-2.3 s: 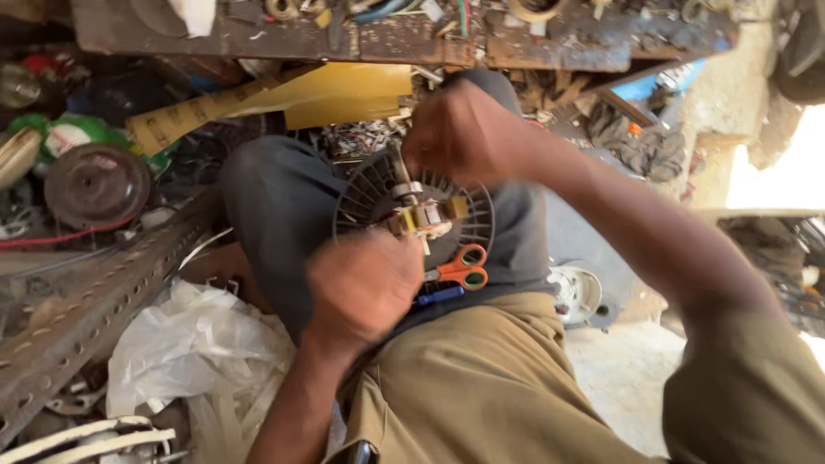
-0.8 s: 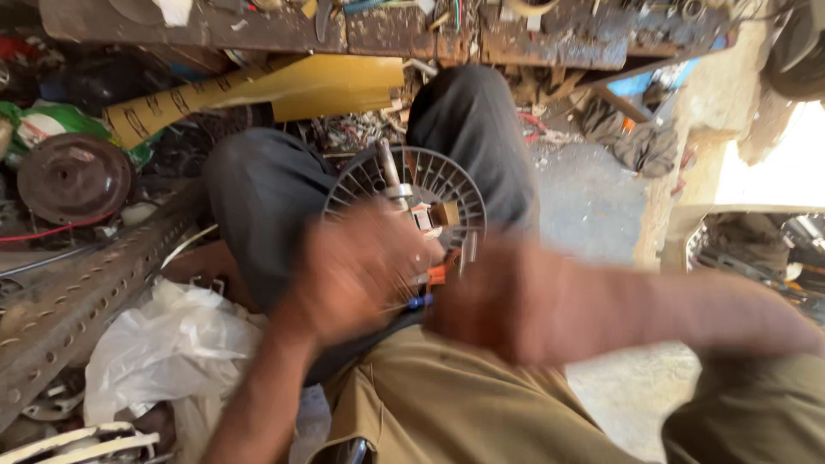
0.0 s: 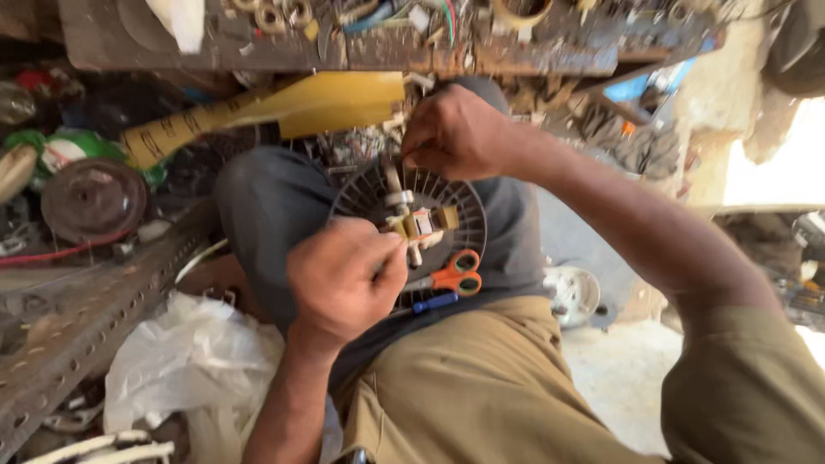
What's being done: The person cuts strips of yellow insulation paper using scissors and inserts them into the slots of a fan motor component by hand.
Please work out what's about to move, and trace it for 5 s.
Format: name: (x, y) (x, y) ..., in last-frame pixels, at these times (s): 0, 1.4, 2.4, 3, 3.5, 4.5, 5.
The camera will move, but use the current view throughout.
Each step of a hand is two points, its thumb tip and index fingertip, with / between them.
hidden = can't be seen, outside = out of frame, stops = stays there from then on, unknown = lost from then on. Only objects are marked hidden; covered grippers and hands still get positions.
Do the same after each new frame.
fan motor stator with shaft: (420, 226) (407, 241) (397, 238) (416, 223) (414, 232) (416, 237) (396, 242)
left hand: (408, 249)/(401, 244) (430, 190)/(417, 182) (405, 250)/(368, 202) (415, 235)/(413, 220) (416, 244)/(412, 226) (388, 246)/(389, 234) (404, 193)/(383, 192)
right hand: (417, 183)/(411, 179) (471, 208)/(463, 198) (430, 207)/(411, 205) (428, 228)/(406, 210) (422, 224)/(406, 212) (427, 221)/(422, 213) (416, 178)/(418, 171)

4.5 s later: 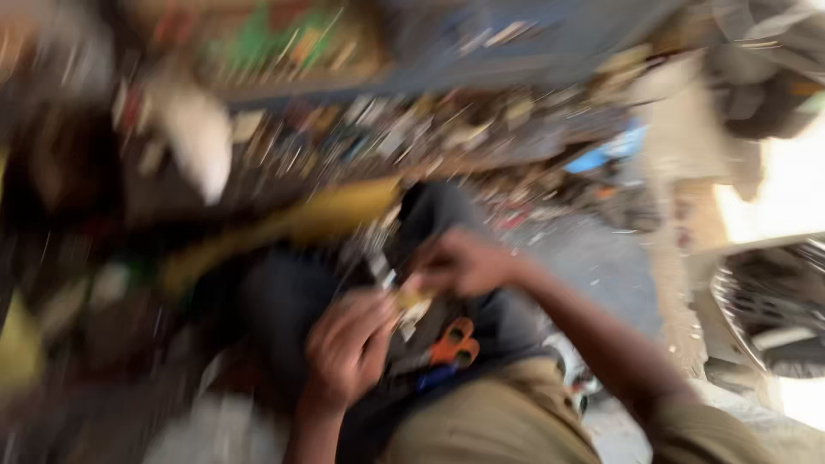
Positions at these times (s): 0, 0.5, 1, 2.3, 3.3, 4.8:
fan motor stator with shaft: (406, 302) (389, 309) (387, 297) (364, 309) (373, 315) (379, 305)
left hand: (383, 314)/(382, 303) (388, 265)/(371, 267) (399, 332)/(387, 324) (359, 286)/(345, 290) (399, 337)/(398, 332) (381, 324)/(376, 313)
right hand: (413, 286)/(410, 280) (394, 251)/(395, 244) (397, 263)/(392, 261) (378, 222)/(371, 224) (404, 292)/(403, 289) (440, 353)/(440, 345)

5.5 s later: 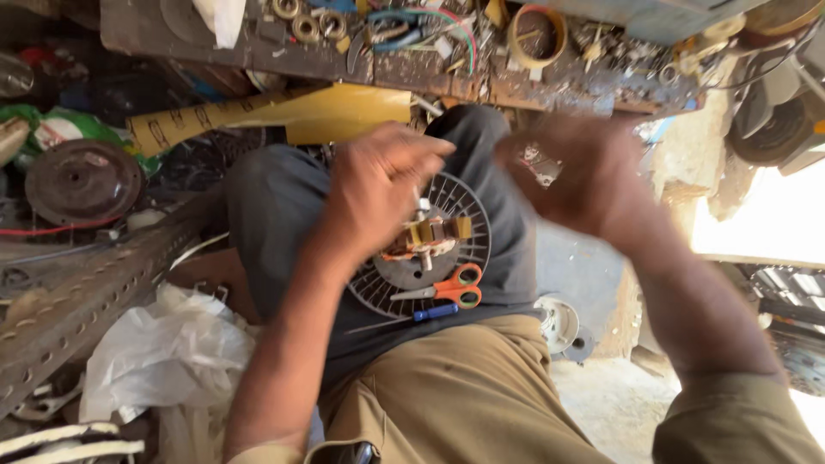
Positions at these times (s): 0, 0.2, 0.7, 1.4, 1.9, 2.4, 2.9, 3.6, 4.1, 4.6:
fan motor stator with shaft: (423, 237) (412, 234) (432, 221) (439, 214) (412, 231) (411, 240) (411, 230) (413, 229) (412, 237) (424, 231)
left hand: (442, 179)/(454, 165) (417, 191)/(423, 180) (425, 260)/(436, 244) (431, 249)/(438, 238) (427, 198)/(416, 184) (441, 195)/(428, 185) (427, 194)/(410, 188) (445, 183)/(434, 171) (442, 201)/(418, 194) (435, 202)/(411, 199)
right hand: (502, 165)/(501, 159) (470, 232)/(460, 226) (492, 341)/(488, 328) (470, 274)/(460, 265) (472, 278)/(476, 265) (475, 206)/(479, 204) (469, 150)/(478, 144) (477, 236)/(473, 229) (472, 186)/(472, 176) (447, 149)/(458, 146)

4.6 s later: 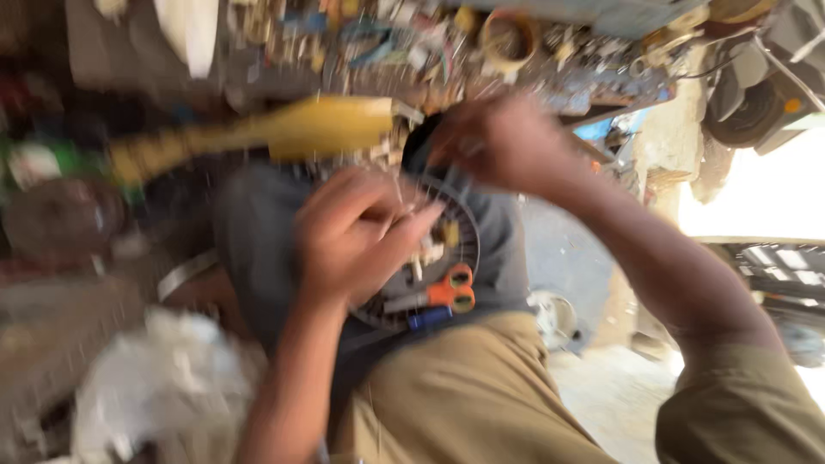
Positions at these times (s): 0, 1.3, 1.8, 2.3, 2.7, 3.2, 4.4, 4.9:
left hand: (430, 216)/(407, 214) (439, 203)/(428, 194) (418, 208)/(397, 201) (415, 225)/(409, 219) (426, 213)/(418, 214) (383, 201)/(377, 206) (413, 219)/(404, 215) (433, 218)/(409, 212)
right hand: (442, 164)/(452, 161) (479, 210)/(469, 197) (443, 167)/(443, 164) (423, 190)/(428, 173) (454, 176)/(453, 156) (428, 135)/(435, 118) (481, 354)/(475, 342) (459, 163)/(453, 156)

